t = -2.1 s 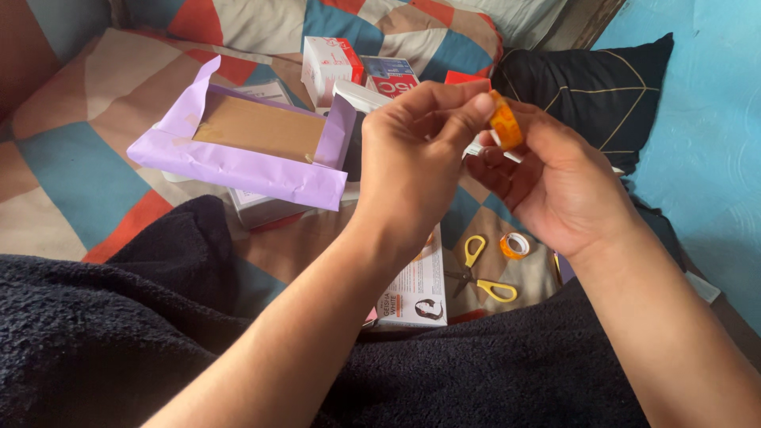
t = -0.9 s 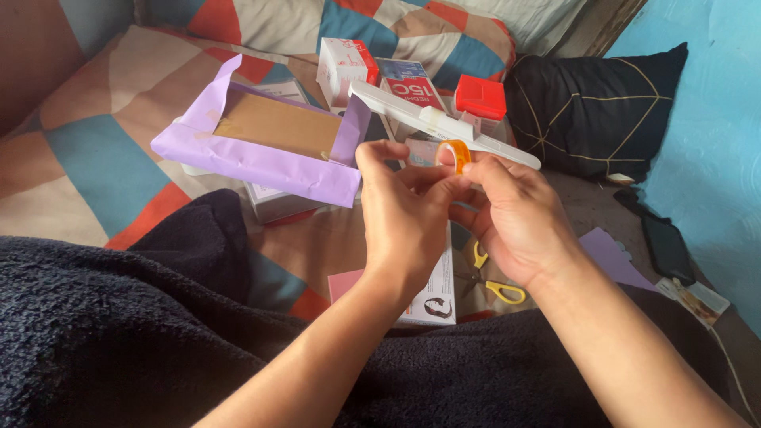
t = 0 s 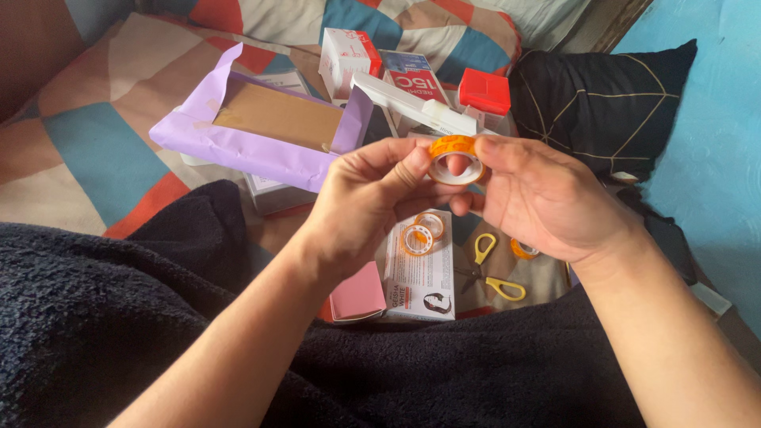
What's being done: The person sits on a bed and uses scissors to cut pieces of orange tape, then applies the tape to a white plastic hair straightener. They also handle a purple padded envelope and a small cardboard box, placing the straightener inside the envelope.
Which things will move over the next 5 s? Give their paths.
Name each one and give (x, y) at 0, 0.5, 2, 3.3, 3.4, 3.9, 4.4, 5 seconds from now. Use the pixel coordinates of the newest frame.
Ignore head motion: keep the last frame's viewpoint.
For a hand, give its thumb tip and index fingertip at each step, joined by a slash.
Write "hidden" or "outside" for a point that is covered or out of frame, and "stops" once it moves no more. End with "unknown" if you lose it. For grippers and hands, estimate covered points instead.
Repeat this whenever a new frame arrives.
orange tape roll: (454, 159) (442, 157) (443, 174) (439, 200) (440, 199) (445, 198) (438, 175) (386, 218)
left hand: (419, 153)/(449, 158) (427, 165)/(427, 130) (423, 173)/(428, 159) (437, 210)/(431, 194) (437, 208)/(431, 191) (426, 189)/(431, 189) (447, 202)/(428, 194) (421, 218)/(401, 206)
right hand: (492, 144)/(445, 157) (459, 165)/(434, 178) (449, 188)/(439, 171) (453, 216)/(440, 188) (454, 212)/(443, 188) (464, 210)/(445, 202) (472, 165)/(448, 166) (485, 127)/(471, 138)

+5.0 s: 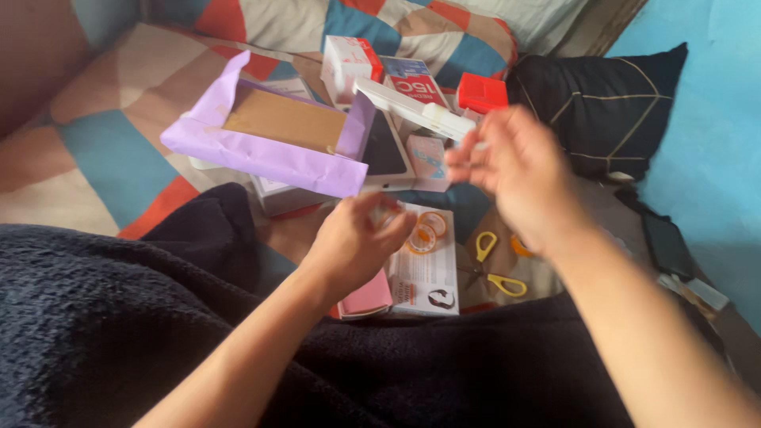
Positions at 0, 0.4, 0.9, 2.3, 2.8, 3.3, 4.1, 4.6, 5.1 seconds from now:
orange tape roll: (386, 218) (427, 174) (404, 207) (397, 213) (391, 210) (386, 203) (396, 190) (401, 211) (400, 226)
left hand: (421, 217)/(401, 206) (443, 200)/(387, 121) (426, 225)/(376, 155) (417, 240)/(379, 156) (410, 231)/(370, 160) (403, 222)/(374, 149) (414, 217)/(374, 144) (414, 210)/(374, 169) (417, 233)/(408, 205)
right hand: (482, 127)/(469, 137) (477, 141)/(468, 114) (408, 182)/(421, 147) (407, 203)/(421, 148) (406, 199)/(421, 174) (404, 195)/(419, 162) (420, 178)/(449, 117) (415, 197)/(426, 164) (423, 193)/(440, 153)

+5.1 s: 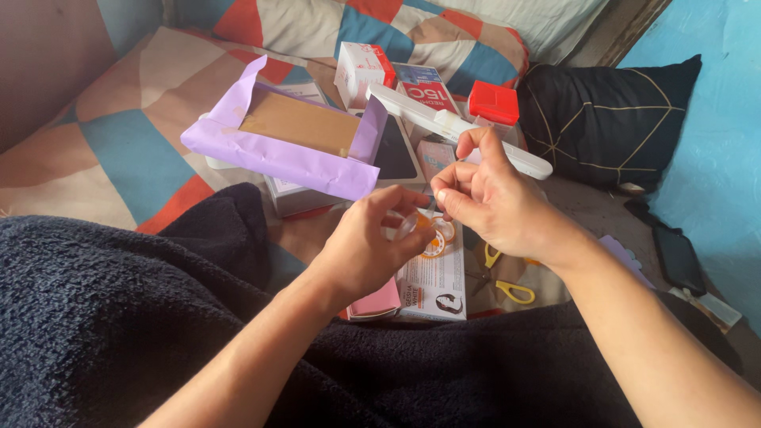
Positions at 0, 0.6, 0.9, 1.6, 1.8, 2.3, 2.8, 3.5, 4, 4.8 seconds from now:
orange tape roll: (415, 227) hidden hidden (415, 201) (421, 192) (434, 192) (445, 192) hidden hidden hidden
long white plastic hair straightener: (458, 128) (458, 128) (458, 128) (458, 128) (458, 128) (458, 128) (464, 131) (445, 186) (469, 116) (419, 90)
left hand: (432, 234)/(423, 207) (426, 215)/(421, 217) (435, 216)/(432, 223) (416, 169)/(414, 174) (413, 159)/(419, 162) (432, 152)/(430, 157) (456, 160)/(452, 129) (432, 170)/(432, 138) (418, 116)/(414, 64) (380, 101)/(379, 68)
right hand: (438, 196)/(455, 157) (535, 219)/(530, 215) (536, 223)/(532, 216) (489, 193)/(497, 170) (421, 230)/(436, 185) (426, 213)/(425, 229) (442, 211)/(437, 204) (473, 229)/(478, 196) (525, 177)/(526, 144) (467, 150)/(472, 115)

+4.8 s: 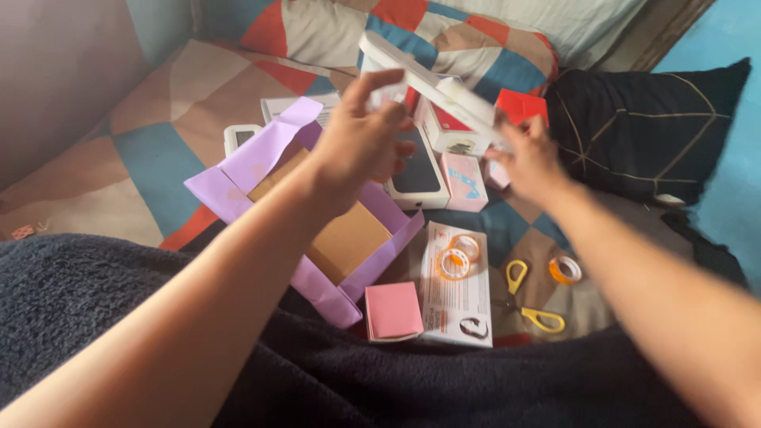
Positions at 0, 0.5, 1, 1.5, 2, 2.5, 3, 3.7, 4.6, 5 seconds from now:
long white plastic hair straightener: (442, 95) (428, 118) (440, 110) (437, 113) (439, 112) (433, 114) (437, 117) (443, 108) stops
yellow-handled scissors: (521, 303) (521, 303) (521, 303) (521, 303) (521, 303) (521, 303) (521, 303) (516, 291) (532, 158) (477, 138)
left hand: (403, 110)/(402, 75) (456, 121)/(452, 89) (466, 124)/(467, 102) (471, 124)/(461, 123) (456, 166)/(452, 151) (463, 142)/(449, 142) (451, 134)/(446, 145) (440, 125)/(440, 143) (441, 131)/(438, 137) (440, 135)/(444, 147)
right hand: (490, 156)/(496, 120) (478, 126)/(478, 98) (474, 83)/(471, 84) (467, 79)/(464, 90) (445, 93)/(446, 96) (445, 104)/(444, 99) (444, 105)/(445, 102) (540, 313)/(511, 280) (530, 151)/(534, 174) (475, 133)/(481, 152)

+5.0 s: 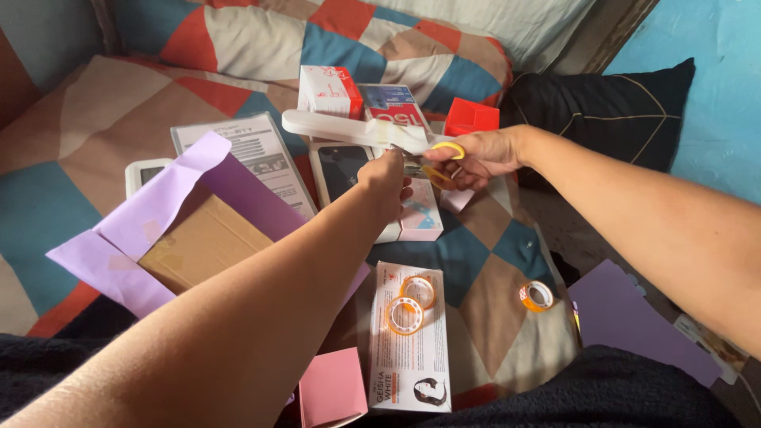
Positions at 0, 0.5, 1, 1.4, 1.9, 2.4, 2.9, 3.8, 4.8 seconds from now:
orange tape roll: hidden hidden hidden hidden hidden (435, 173) (457, 148) (419, 160) hidden
yellow-handled scissors: (433, 163) (435, 165) (477, 269) (477, 271) (479, 271) (479, 271) (479, 271) (479, 271) (467, 277)
left hand: (395, 153)/(402, 166) (393, 163)/(398, 173) (415, 154)/(415, 163) (444, 156)/(441, 164) (460, 165)/(454, 172) (453, 157)/(436, 174) (443, 135)/(449, 161) (413, 155)/(426, 156) (409, 153)/(407, 162)
right hand: (431, 156)/(440, 176) (444, 172)/(438, 178) (494, 273)/(498, 271) (485, 268)/(491, 264) (463, 154)/(457, 157) (450, 125)/(447, 132) (438, 113)/(438, 117) (405, 119)/(408, 123) (483, 296)/(468, 272)

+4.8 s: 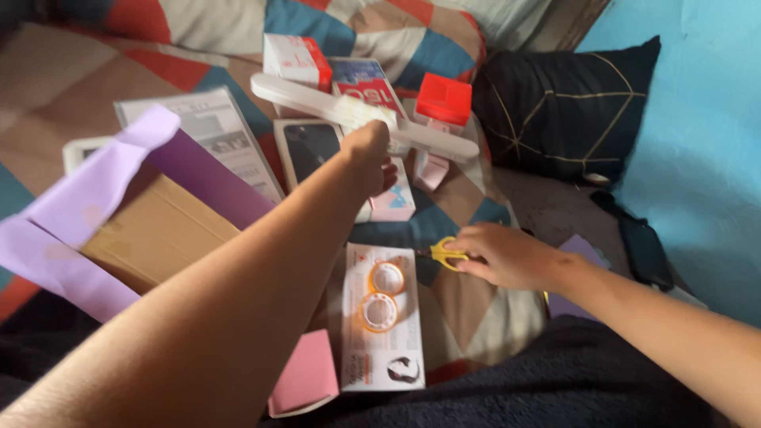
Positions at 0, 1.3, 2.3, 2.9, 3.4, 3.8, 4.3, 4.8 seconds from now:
yellow-handled scissors: (445, 252) (414, 149) (487, 260) stops
left hand: (384, 130)/(382, 140) (380, 141)/(385, 149) (456, 142)/(440, 157) (435, 121)/(439, 148) (421, 127)/(422, 155) (422, 130)/(391, 159) (424, 145)/(395, 165) (427, 149)/(418, 155)
right hand: (461, 271)/(446, 248) (415, 153)/(417, 164) (450, 140)/(443, 144) (434, 111)/(432, 115) (418, 107)/(423, 108) (417, 112)/(434, 85) (422, 129)/(422, 124) (424, 158)/(413, 129)

